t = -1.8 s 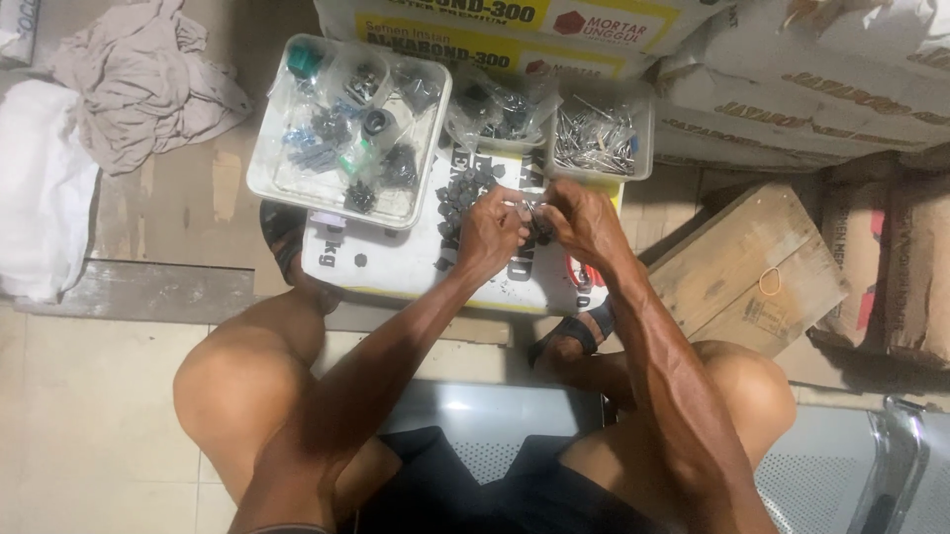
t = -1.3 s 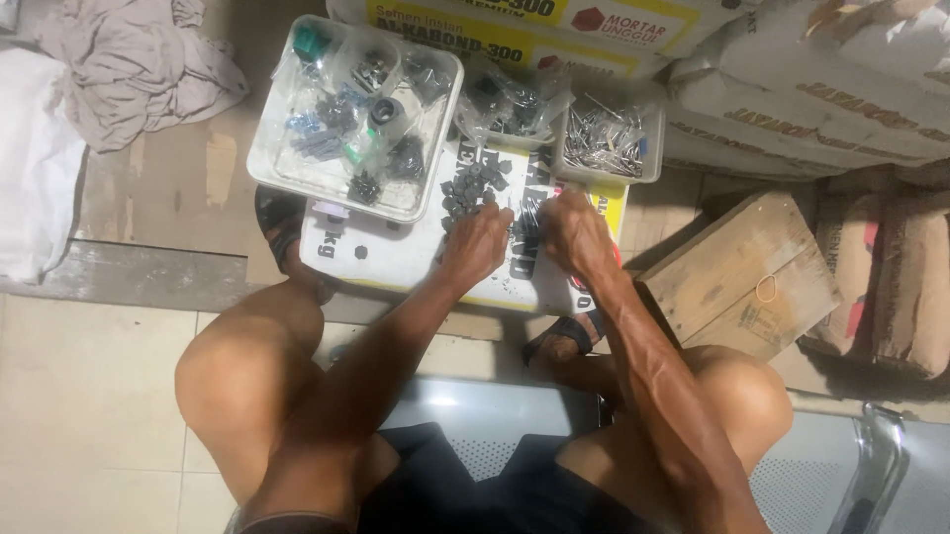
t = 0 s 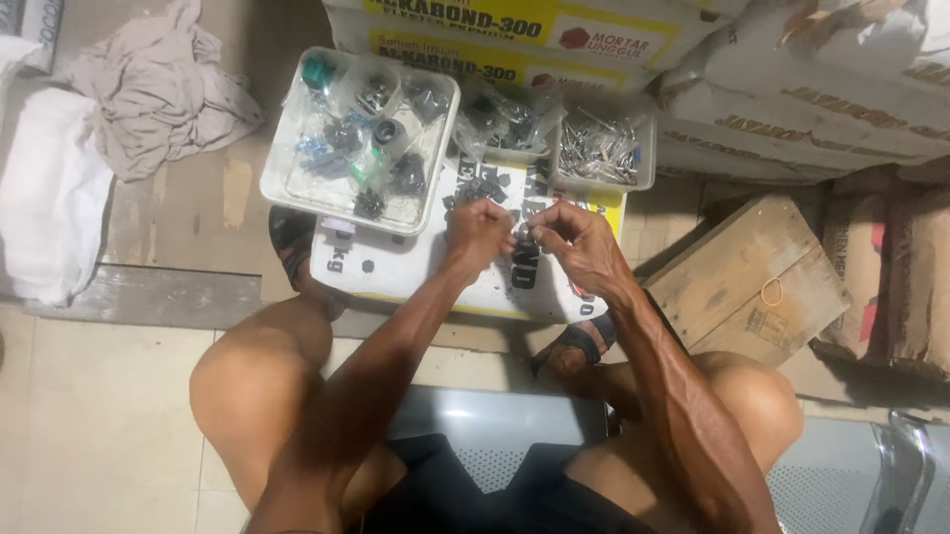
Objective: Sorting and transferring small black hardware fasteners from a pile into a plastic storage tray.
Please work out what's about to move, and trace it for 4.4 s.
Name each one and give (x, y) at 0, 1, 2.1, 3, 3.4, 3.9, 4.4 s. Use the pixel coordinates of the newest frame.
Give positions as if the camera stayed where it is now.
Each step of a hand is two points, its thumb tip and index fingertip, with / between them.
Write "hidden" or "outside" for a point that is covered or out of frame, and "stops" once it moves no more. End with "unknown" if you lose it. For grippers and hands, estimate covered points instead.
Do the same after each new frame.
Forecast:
silver nail: hidden hidden hidden (523, 219) (520, 220) (516, 203) (509, 196)
left hand: (504, 224)/(511, 221) (519, 215)/(521, 207) (488, 230)/(493, 227) (500, 216)/(506, 210) (480, 211)/(483, 207) (491, 213)/(496, 207) (478, 192)/(485, 191)
right hand: (539, 230)/(530, 225) (536, 227)/(527, 219) (519, 248)/(520, 250) (536, 234)/(523, 221) (534, 231)/(519, 217) (530, 211)/(519, 199) (520, 205)/(507, 195)

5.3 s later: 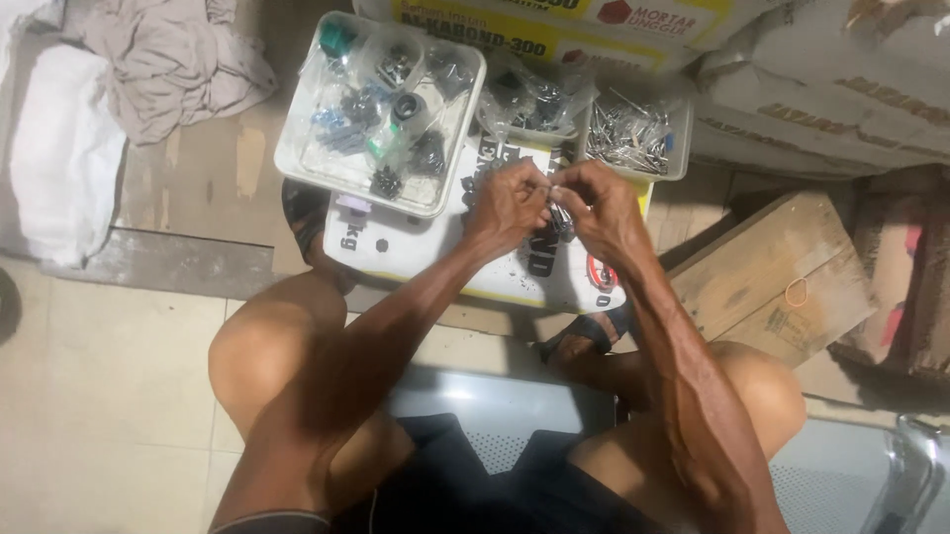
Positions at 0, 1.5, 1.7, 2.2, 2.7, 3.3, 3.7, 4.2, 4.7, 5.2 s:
silver nail: hidden hidden hidden (552, 211) (525, 199) hidden hidden hidden hidden hidden
silver nail: hidden hidden hidden hidden hidden hidden (516, 204) (529, 189) (558, 183) hidden
left hand: (542, 189)/(549, 185) (522, 228)/(515, 225) (522, 227)/(517, 223) (546, 213)/(551, 206) (515, 198)/(521, 194) (499, 196)/(504, 191) (500, 184)/(506, 180) (515, 184)/(515, 186) (552, 190)/(560, 190) (528, 202)/(535, 207)
right hand: (556, 193)/(555, 182) (567, 241)/(573, 244) (567, 234)/(575, 241) (552, 228)/(553, 236) (531, 209)/(528, 210) (543, 220)/(540, 217) (533, 214)/(517, 208) (541, 195)/(532, 188) (564, 194)/(560, 191) (578, 216)/(579, 203)

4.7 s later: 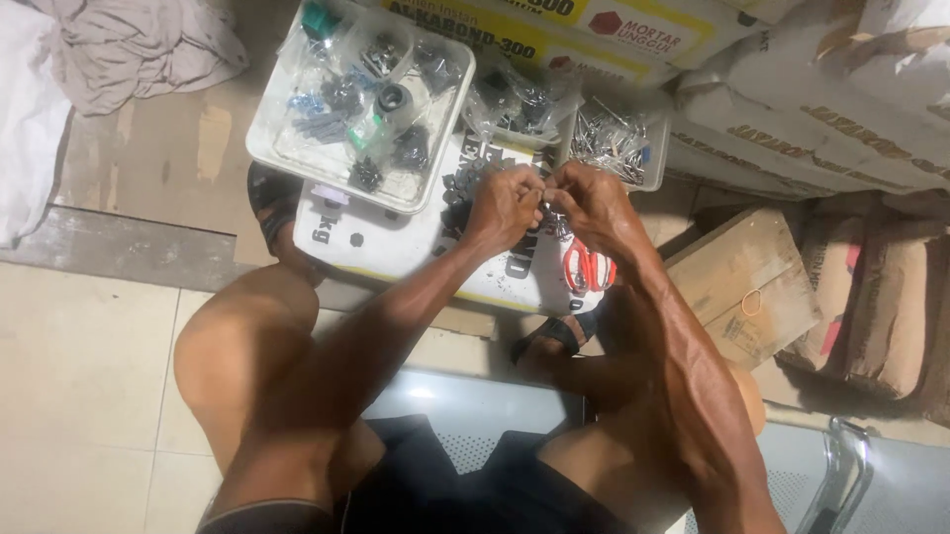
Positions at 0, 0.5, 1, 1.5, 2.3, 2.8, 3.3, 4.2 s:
silver nail: hidden hidden hidden hidden (519, 209) (527, 209) (527, 189) hidden
left hand: (537, 192)/(544, 192) (510, 202)/(516, 208) (483, 200)/(481, 208) (487, 189)/(486, 194) (503, 196)/(507, 198) (516, 212)/(518, 217) (517, 180)/(525, 183) (474, 206)/(476, 209)
right hand: (549, 197)/(545, 193) (559, 219)/(560, 206) (542, 233)/(546, 237) (543, 230)/(544, 229) (524, 217)/(528, 224) (529, 219)/(526, 227) (534, 207)/(531, 179) (550, 222)/(550, 221)

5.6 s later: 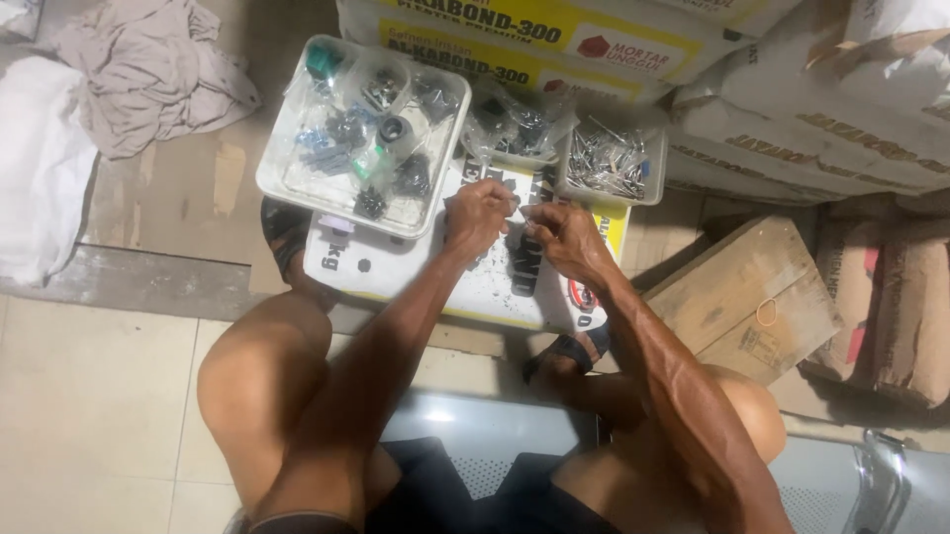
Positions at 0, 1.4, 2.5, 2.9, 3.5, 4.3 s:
silver nail: hidden hidden (539, 207) (558, 196) (531, 190) (550, 207)
small black washer: hidden hidden hidden (509, 189) (521, 181) (546, 204)
left hand: (512, 203)/(518, 196) (467, 255)/(468, 256) (502, 225)/(499, 230) (504, 219)/(505, 217) (516, 187)/(519, 179) (542, 210)/(553, 204)
right hand: (532, 231)/(520, 218) (561, 233)/(559, 227) (542, 214)/(541, 211) (564, 203)/(557, 189) (540, 209)/(528, 191) (554, 224)/(553, 212)

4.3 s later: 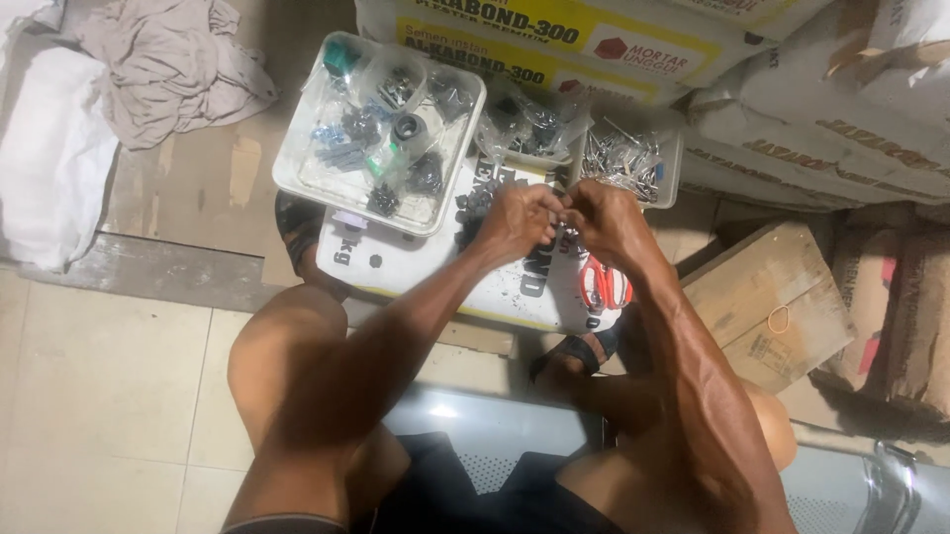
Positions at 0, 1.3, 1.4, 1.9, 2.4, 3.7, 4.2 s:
left hand: (554, 211)/(565, 206) (515, 218)/(511, 230) (526, 210)/(524, 217) (519, 199)/(524, 194) (516, 199)/(522, 195) (517, 247)/(515, 246) (492, 229)/(493, 235)
right hand: (566, 225)/(565, 214) (563, 224)/(565, 222) (562, 242)/(558, 223) (544, 217)/(535, 209) (544, 220)/(536, 216) (596, 246)/(597, 254) (575, 270)/(579, 278)

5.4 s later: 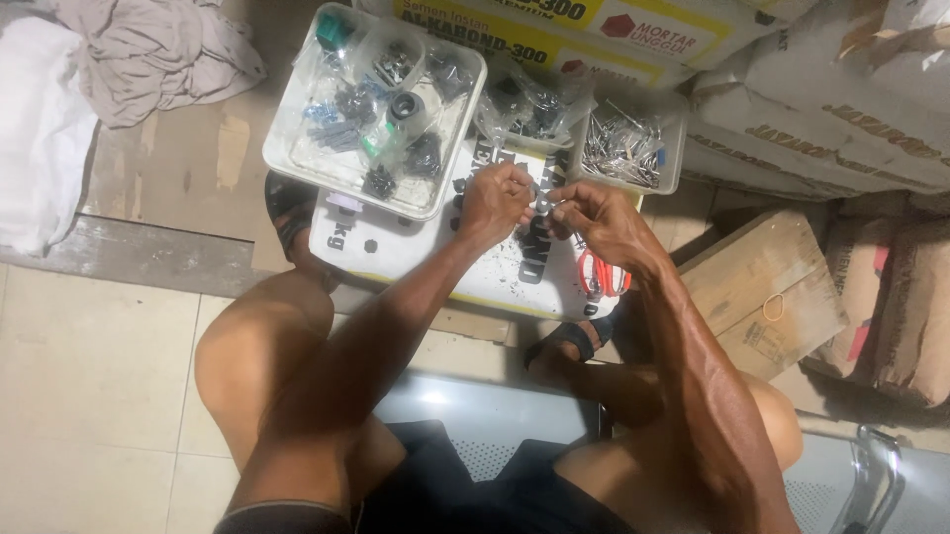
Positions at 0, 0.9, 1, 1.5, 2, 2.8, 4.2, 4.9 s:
left hand: (528, 191)/(529, 180) (519, 221)/(516, 220) (514, 222)/(511, 220) (539, 245)/(541, 242) (534, 265)/(530, 254) (515, 255)/(514, 244) (514, 247)/(516, 243) (551, 183)/(545, 173)
right hand: (561, 217)/(549, 199) (583, 231)/(588, 228) (598, 234)/(601, 227) (625, 226)/(622, 226) (568, 245)/(567, 229) (594, 242)/(592, 216) (612, 236)/(606, 240) (576, 191)/(572, 191)

